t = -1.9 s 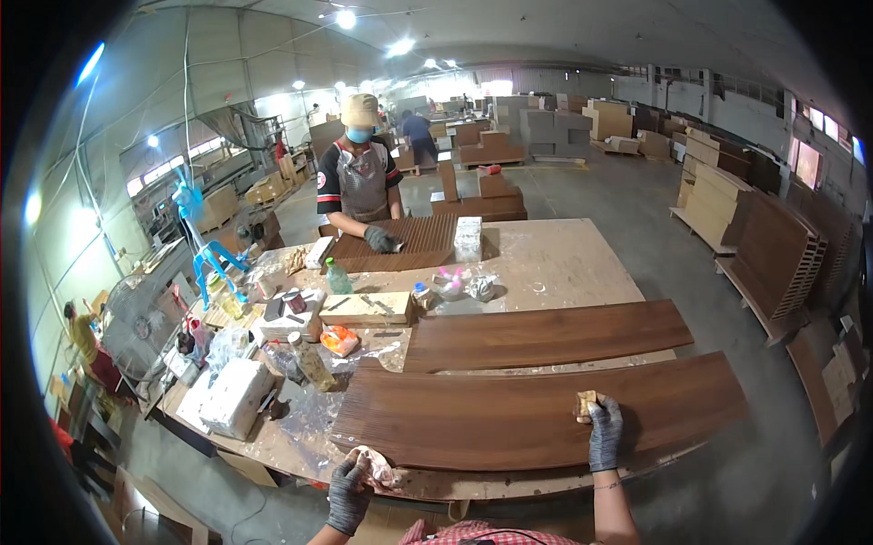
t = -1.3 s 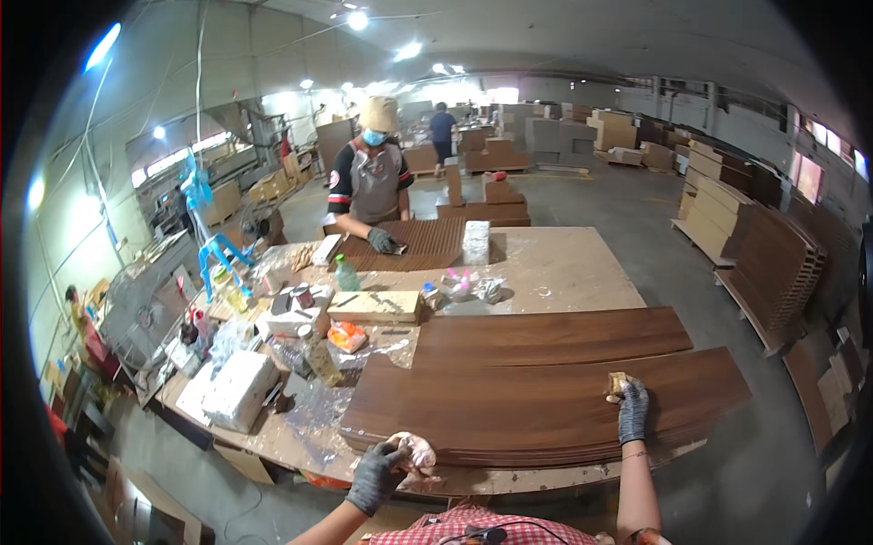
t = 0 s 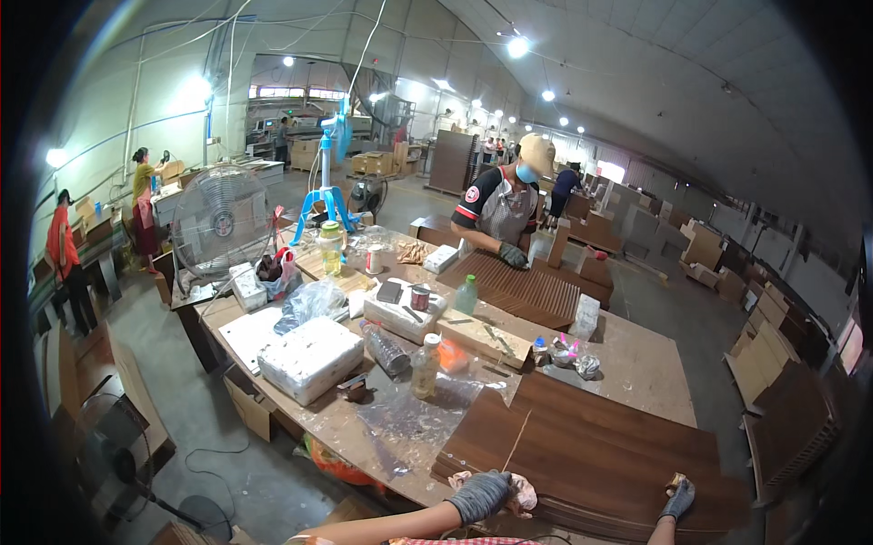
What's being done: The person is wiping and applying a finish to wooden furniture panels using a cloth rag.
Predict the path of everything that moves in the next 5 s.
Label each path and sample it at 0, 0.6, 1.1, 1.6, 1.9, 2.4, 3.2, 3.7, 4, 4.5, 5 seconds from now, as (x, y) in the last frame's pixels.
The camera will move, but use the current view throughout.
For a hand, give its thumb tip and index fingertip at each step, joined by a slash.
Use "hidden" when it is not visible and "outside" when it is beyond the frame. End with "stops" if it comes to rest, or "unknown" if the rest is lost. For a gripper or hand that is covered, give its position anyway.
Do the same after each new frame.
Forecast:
pink stained cloth rag: (516, 492) (542, 476) (584, 485) (536, 437) (536, 427) (530, 462) stops
small tan sanding pad: (677, 484) (673, 488) (668, 491) (664, 489) (665, 491) (668, 482) (558, 413) (521, 413) (526, 413) (530, 410) (550, 421)
left hand: (510, 502)/(508, 485) (543, 483)/(537, 471) (590, 507)/(595, 493) (550, 455)/(551, 428) (547, 446)/(542, 429) (535, 484)/(536, 458) (528, 485)/(526, 455) (525, 486)/(525, 456) (527, 487)/(527, 456) (525, 484)/(524, 454) (533, 481)/(528, 453)
right hand: (683, 477)/(683, 476) (681, 484)/(680, 480) (676, 489)/(675, 483) (671, 489)/(670, 484) (670, 490)/(670, 484) (680, 478)/(673, 472) (567, 412)/(562, 408) (518, 406)/(520, 409) (523, 405)/(525, 408) (528, 406)/(530, 410) (548, 414)/(551, 417)

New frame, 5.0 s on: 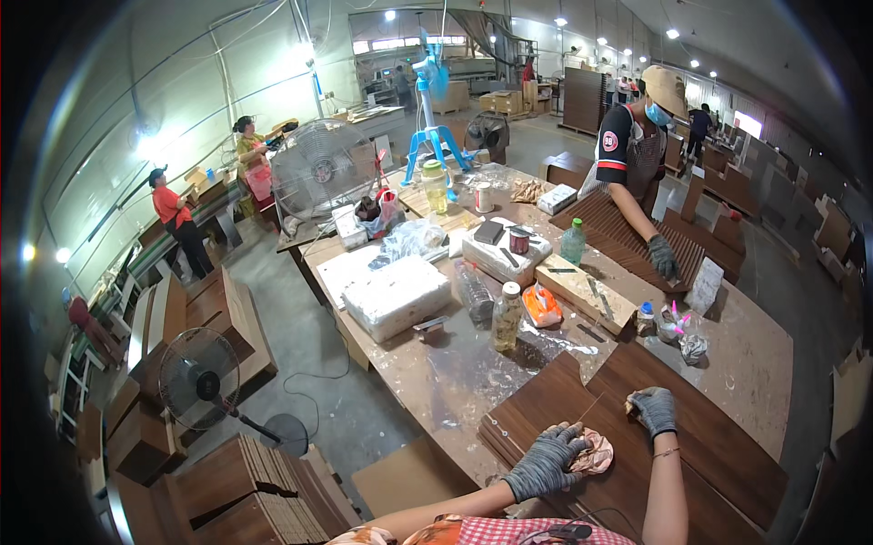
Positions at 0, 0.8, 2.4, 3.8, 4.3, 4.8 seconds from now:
pink stained cloth rag: (591, 451) (590, 451) (578, 446) (589, 422) stops
small tan sanding pad: (632, 406) (664, 442) (710, 488) outside hidden hidden
left hand: (581, 472)/(589, 439) (572, 471)/(584, 439) (565, 467)/(579, 437) (578, 443)/(589, 413) (579, 444)/(576, 406) (579, 441)/(581, 410)
right hand: (632, 397)/(634, 401) (658, 427)/(660, 434) (713, 476)/(710, 486) (760, 539)/(761, 542) unknown

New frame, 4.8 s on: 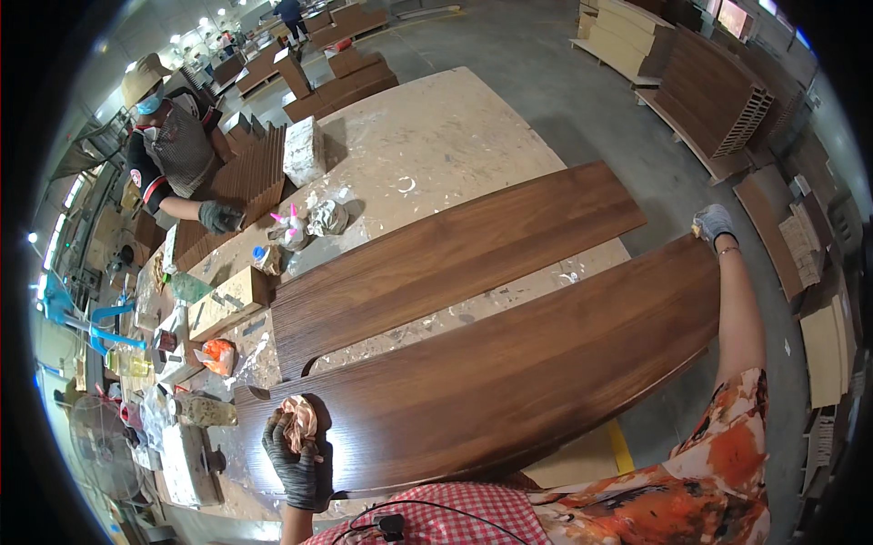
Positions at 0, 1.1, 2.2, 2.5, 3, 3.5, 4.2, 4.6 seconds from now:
pink stained cloth rag: (299, 421) (319, 434) (344, 444) stops
small tan sanding pad: (697, 229) (422, 321) (311, 374) (315, 386) (332, 387) (291, 320) (286, 317) (286, 311)
left hand: (310, 442)/(284, 420) (332, 454)/(310, 428) (311, 434)/(293, 406) (308, 431)/(296, 403) (322, 434)/(308, 420) stops
right hand: (690, 220)/(694, 222) (403, 322)/(417, 326) (296, 402)/(292, 391) (302, 417)/(299, 405) (313, 415)/(311, 401) (334, 323)/(330, 307) (301, 314)/(288, 311) (293, 309)/(289, 305)

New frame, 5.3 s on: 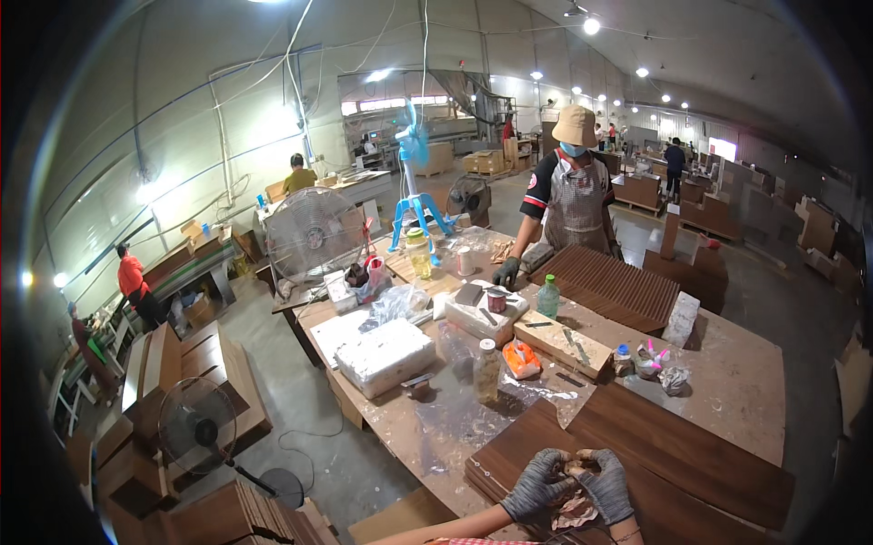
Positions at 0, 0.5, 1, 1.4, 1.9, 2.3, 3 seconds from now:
pink stained cloth rag: (574, 507) (578, 488) (666, 490) (594, 437) (686, 496) (672, 493) (570, 478)
small tan sanding pad: (578, 465) (549, 450) (515, 436) stops
left hand: (572, 480)/(567, 455) (555, 457)/(546, 443) (518, 441)/(514, 432) (516, 442)/(515, 433) (508, 441)/(506, 431) (508, 441)/(505, 430) (518, 444)/(514, 435)
right hand: (572, 473)/(580, 460) (544, 504)/(566, 471) (647, 496)/(665, 479) (580, 446)/(585, 435) (665, 507)/(671, 498) (658, 492)/(671, 480) (551, 492)/(560, 477)

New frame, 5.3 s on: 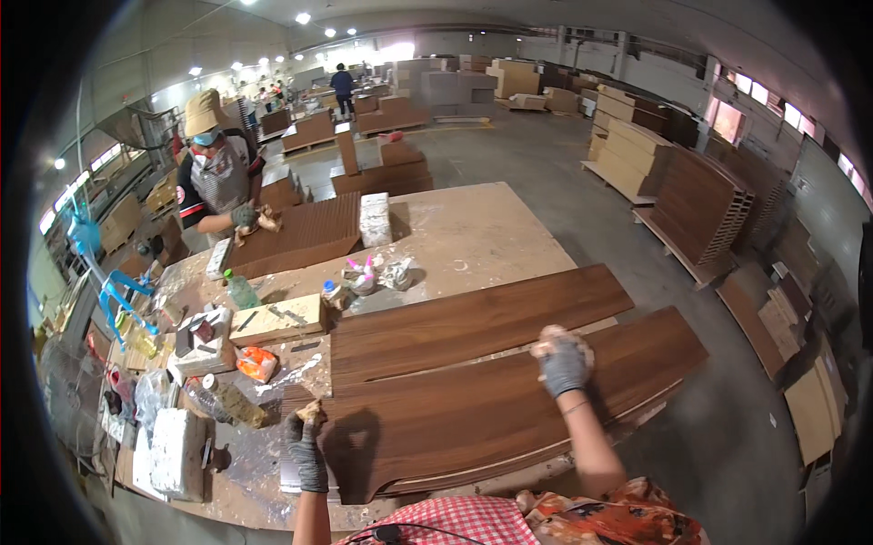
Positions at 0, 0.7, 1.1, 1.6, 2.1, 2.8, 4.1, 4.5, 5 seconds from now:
pink stained cloth rag: (558, 345) (645, 318) (671, 309) (574, 341) (371, 422) (532, 387) (494, 498) (541, 478) (541, 493)
small tan sanding pad: (310, 410) (352, 410) (340, 412) (318, 421) (248, 480) (273, 467) (268, 481) stops
long dark brown wooden panel: (516, 406) (516, 406) (516, 406) (516, 406) (516, 406) (516, 406) (505, 412) (511, 420) (486, 436)
left hand: (312, 418)/(310, 411) (356, 420)/(349, 408) (343, 419)/(336, 414) (315, 426)/(318, 417) (244, 478)/(247, 476) (277, 468)/(266, 464) (344, 480)/(359, 482) (348, 525)/(357, 525) (305, 501)/(313, 502)
right hand: (547, 350)/(545, 342) (637, 320)/(650, 311) (662, 302)/(668, 299) (560, 348)/(575, 328) (368, 443)/(366, 414) (510, 400)/(523, 379) (500, 468)/(485, 477) (553, 443)/(541, 441) (554, 467)/(538, 465)

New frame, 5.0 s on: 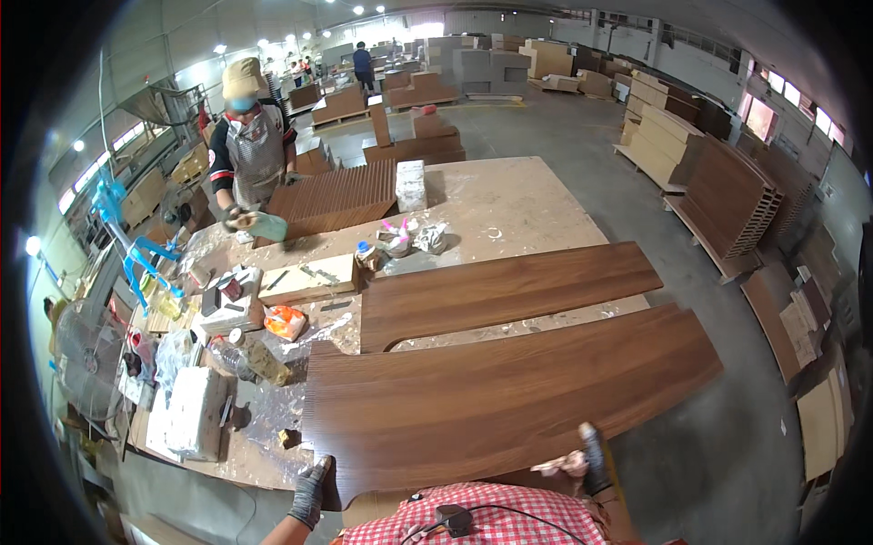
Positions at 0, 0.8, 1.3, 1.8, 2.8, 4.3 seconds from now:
pink stained cloth rag: (563, 466) (574, 354) (561, 324) (561, 328) (547, 340) (538, 344)
long dark brown wooden panel: (516, 402) (525, 305) (510, 289) (513, 292) stops
left hand: (326, 460)/(333, 462) (311, 376)/(316, 379) (330, 324)/(329, 326) (350, 337)/(346, 347) (382, 366)/(352, 333) (372, 370)/(351, 347)
right hand: (579, 440)/(563, 437) (588, 318)/(580, 319) (571, 291)/(572, 306) (567, 296)/(563, 306) (546, 317)/(540, 327) (536, 322)/(535, 334)

